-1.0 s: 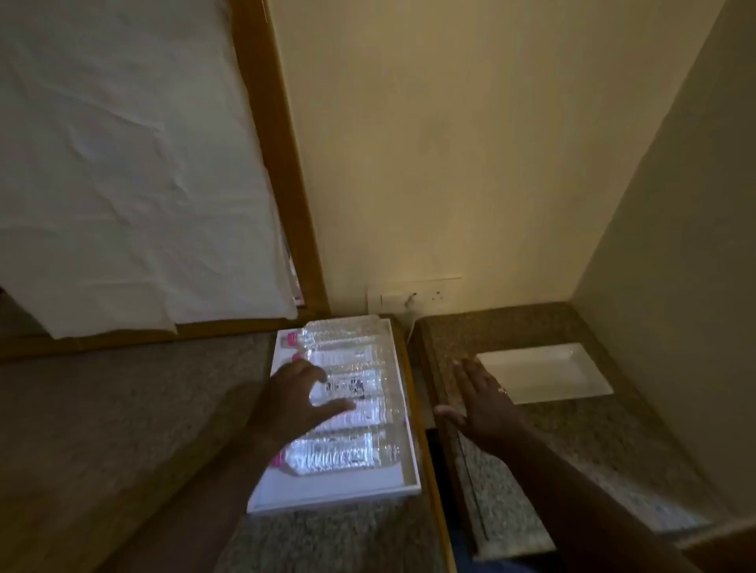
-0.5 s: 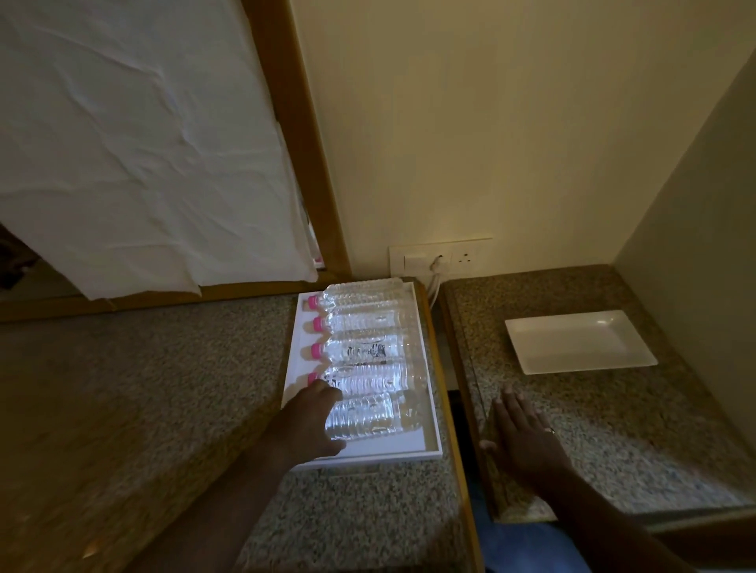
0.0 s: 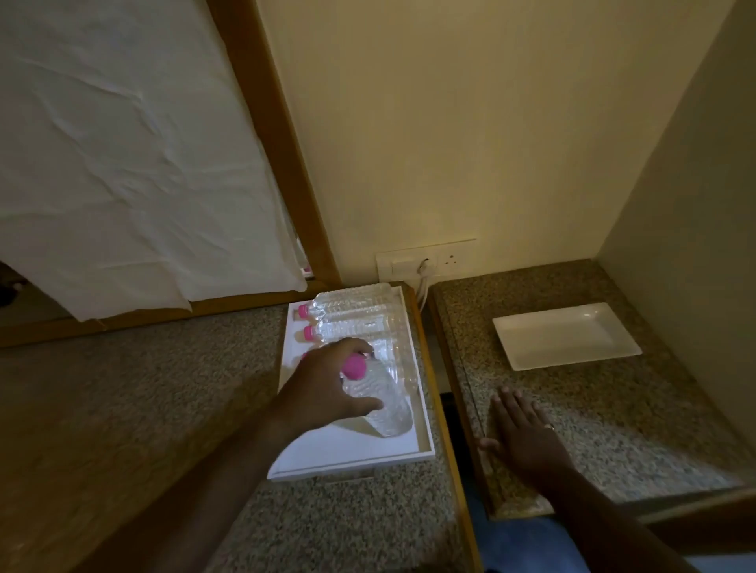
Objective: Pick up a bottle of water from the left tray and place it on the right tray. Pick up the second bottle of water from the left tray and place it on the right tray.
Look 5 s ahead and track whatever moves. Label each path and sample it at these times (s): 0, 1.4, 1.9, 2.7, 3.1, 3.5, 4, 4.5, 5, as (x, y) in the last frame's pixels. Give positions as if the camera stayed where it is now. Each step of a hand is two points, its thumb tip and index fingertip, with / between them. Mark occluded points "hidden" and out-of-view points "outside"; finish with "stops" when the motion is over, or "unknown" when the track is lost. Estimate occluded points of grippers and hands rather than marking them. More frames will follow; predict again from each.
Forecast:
clear water bottle with pink cap: (378, 396) (622, 302) stops
clear water bottle with pink cap: (363, 384) (363, 384) (363, 384) (363, 384) (357, 382) (378, 362) (441, 313) (585, 309) (582, 308)
left hand: (385, 407)/(376, 351) (646, 322)/(613, 290) (647, 326)/(605, 282) (359, 415)/(334, 373) (344, 408)/(328, 366) (395, 376)/(375, 329) (462, 329)/(438, 293) (607, 327)/(586, 291) (606, 328)/(585, 291)
right hand: (485, 432)/(498, 394) (600, 431)/(615, 385) (601, 432)/(615, 389) (502, 443)/(510, 402) (502, 442)/(511, 399) (501, 444)/(510, 400) (536, 434)/(549, 393) (582, 428)/(594, 389) (580, 428)/(593, 388)

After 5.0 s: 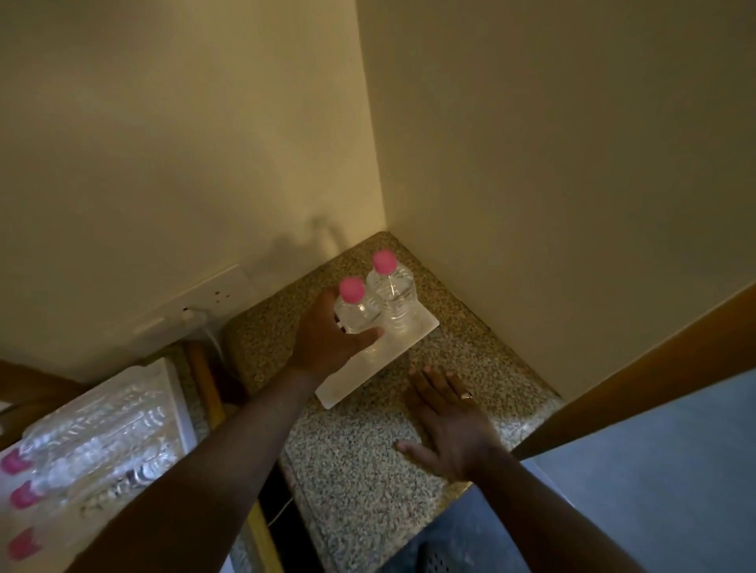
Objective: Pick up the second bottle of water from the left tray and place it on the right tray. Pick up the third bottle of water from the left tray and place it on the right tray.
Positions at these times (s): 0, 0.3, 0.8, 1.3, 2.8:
clear water bottle with pink cap: (94, 502) (94, 502) (94, 502) (107, 504) (307, 342)
left hand: (381, 332)/(355, 293) (362, 356)/(321, 300) (133, 534)/(88, 494) (90, 566)/(61, 510) (329, 353)/(303, 317)
right hand: (399, 442)/(407, 383) (397, 445)/(407, 386) (307, 533)/(310, 463) (294, 529)/(308, 467) (375, 459)/(379, 408)

